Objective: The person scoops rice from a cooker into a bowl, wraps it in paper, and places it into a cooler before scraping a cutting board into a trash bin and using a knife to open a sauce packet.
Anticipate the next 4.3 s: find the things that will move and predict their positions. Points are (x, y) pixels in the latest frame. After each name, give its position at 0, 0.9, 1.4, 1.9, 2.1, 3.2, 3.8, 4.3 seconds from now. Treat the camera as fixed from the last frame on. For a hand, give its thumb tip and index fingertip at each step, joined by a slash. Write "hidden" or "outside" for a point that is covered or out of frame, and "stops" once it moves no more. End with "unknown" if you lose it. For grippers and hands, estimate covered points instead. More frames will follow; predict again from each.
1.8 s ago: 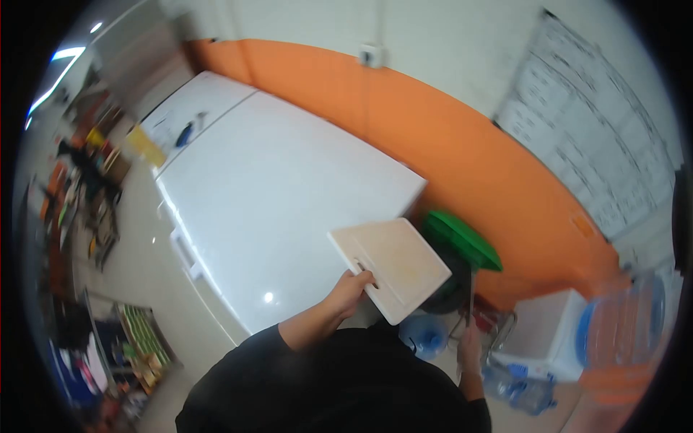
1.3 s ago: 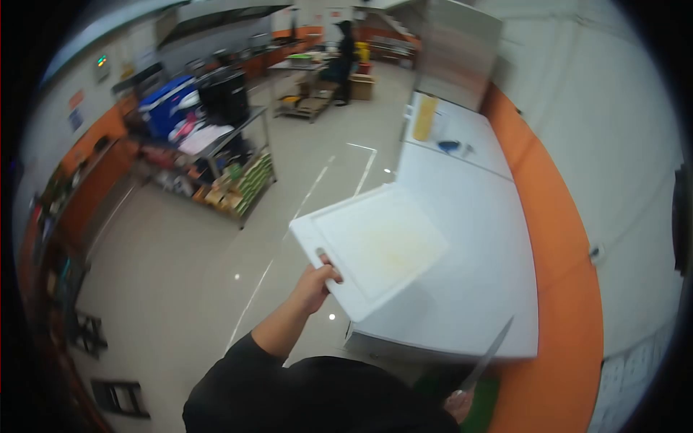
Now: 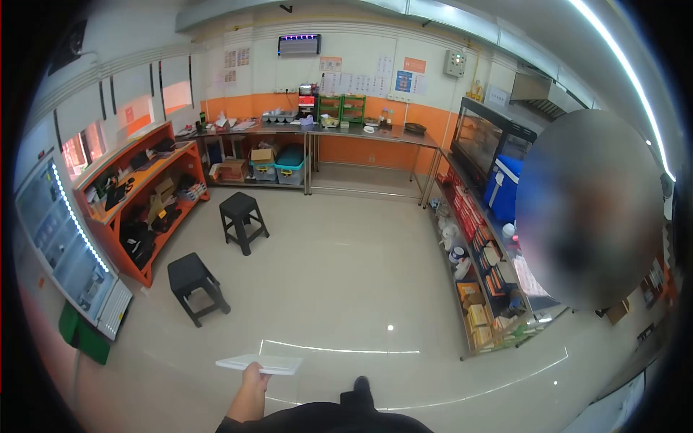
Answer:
white cutting board: (261, 365) (348, 224) (374, 182) (371, 158) (367, 149) (413, 149) (412, 140) (412, 140)
white-handled kitchen knife: (431, 401) (418, 278) (426, 216) (429, 173) (422, 165) (426, 134) (413, 132) (408, 133)
left hand: (259, 363)/(260, 358) (336, 204)/(336, 206) (369, 166)/(368, 169) (366, 147)/(365, 149) (365, 140)/(364, 142) (404, 136)/(405, 136) (398, 127)/(395, 125) (382, 135)/(380, 135)
right hand: (437, 422)/(440, 417) (422, 284)/(423, 287) (426, 303)/(427, 308) (430, 176)/(432, 178) (422, 169)/(424, 172) (426, 136)/(428, 137) (418, 135)/(418, 135) (413, 136)/(412, 134)

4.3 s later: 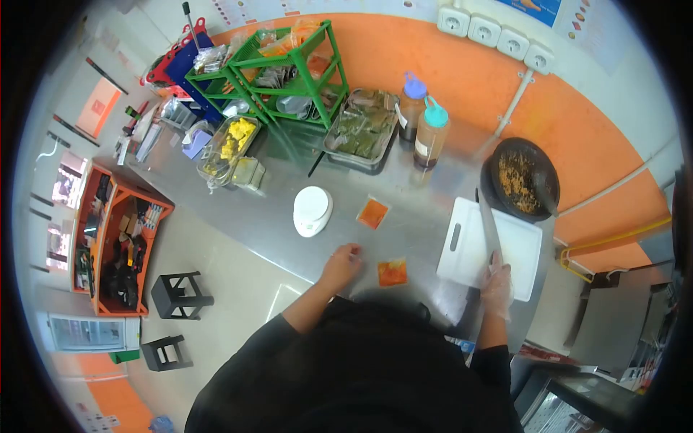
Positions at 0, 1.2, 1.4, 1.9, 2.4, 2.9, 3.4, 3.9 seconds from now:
white-handled kitchen knife: (491, 234) (508, 236) (519, 241) (515, 251) (485, 260) (479, 258) stops
orange sauce packet: (392, 272) (464, 288) (462, 286) (465, 262) (473, 258) (469, 249) stops
left hand: (358, 259)/(358, 246) (465, 274)/(464, 268) (469, 269)/(468, 263) (469, 264)/(469, 249) (467, 260)/(475, 247) (464, 270)/(477, 261) stops
right hand: (490, 269)/(498, 249) (477, 285)/(503, 256) (481, 277)/(504, 257) (491, 275)/(504, 268) (481, 297)/(483, 295) (476, 295)/(479, 293) stops

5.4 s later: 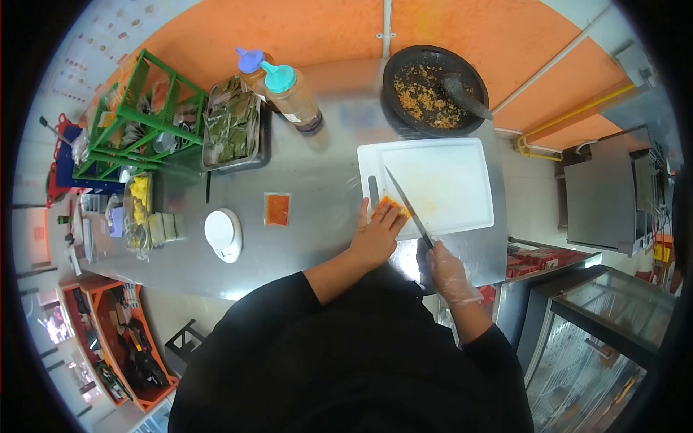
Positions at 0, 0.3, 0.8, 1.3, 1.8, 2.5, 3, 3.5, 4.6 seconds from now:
white-handled kitchen knife: (413, 213) (408, 215) (412, 219) (412, 217) (405, 208) (384, 194) (405, 205) (432, 195) (428, 225)
orange sauce packet: (392, 209) (390, 208) (390, 209) (390, 209) (389, 208) (389, 208) (398, 219) (397, 223) (368, 265)
left hand: (392, 237)/(405, 213) (392, 239)/(404, 213) (391, 239)/(404, 213) (391, 235)/(403, 213) (388, 236)/(401, 212) (392, 235)/(401, 213) (395, 244)/(408, 222) (382, 207)/(376, 198) (345, 238)/(345, 234)
right hand: (431, 249)/(435, 248) (430, 252)/(434, 248) (441, 248)/(441, 243) (443, 245)/(442, 237) (444, 238)/(445, 231) (418, 217)/(418, 210) (436, 229)/(438, 222) (451, 221)/(454, 205) (381, 266)/(384, 267)

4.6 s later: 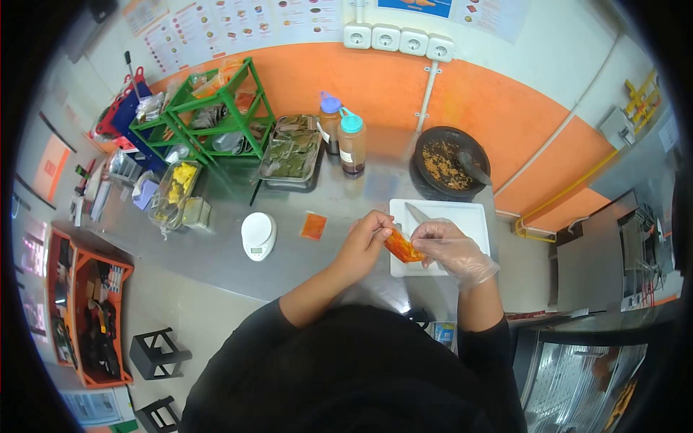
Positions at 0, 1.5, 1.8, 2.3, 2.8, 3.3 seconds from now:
orange sauce packet: (402, 246) (399, 257) (398, 258) (391, 256) (394, 255) (397, 260)
left hand: (388, 227)/(387, 226) (392, 256)/(393, 254) (394, 262)/(392, 257) (391, 265)/(387, 263) (385, 262)/(378, 258) (368, 260)/(362, 255)
right hand: (414, 239)/(414, 245) (400, 256)/(402, 262) (398, 256)/(400, 262) (397, 261)/(400, 263) (411, 255)/(416, 255) (408, 255)/(413, 259)

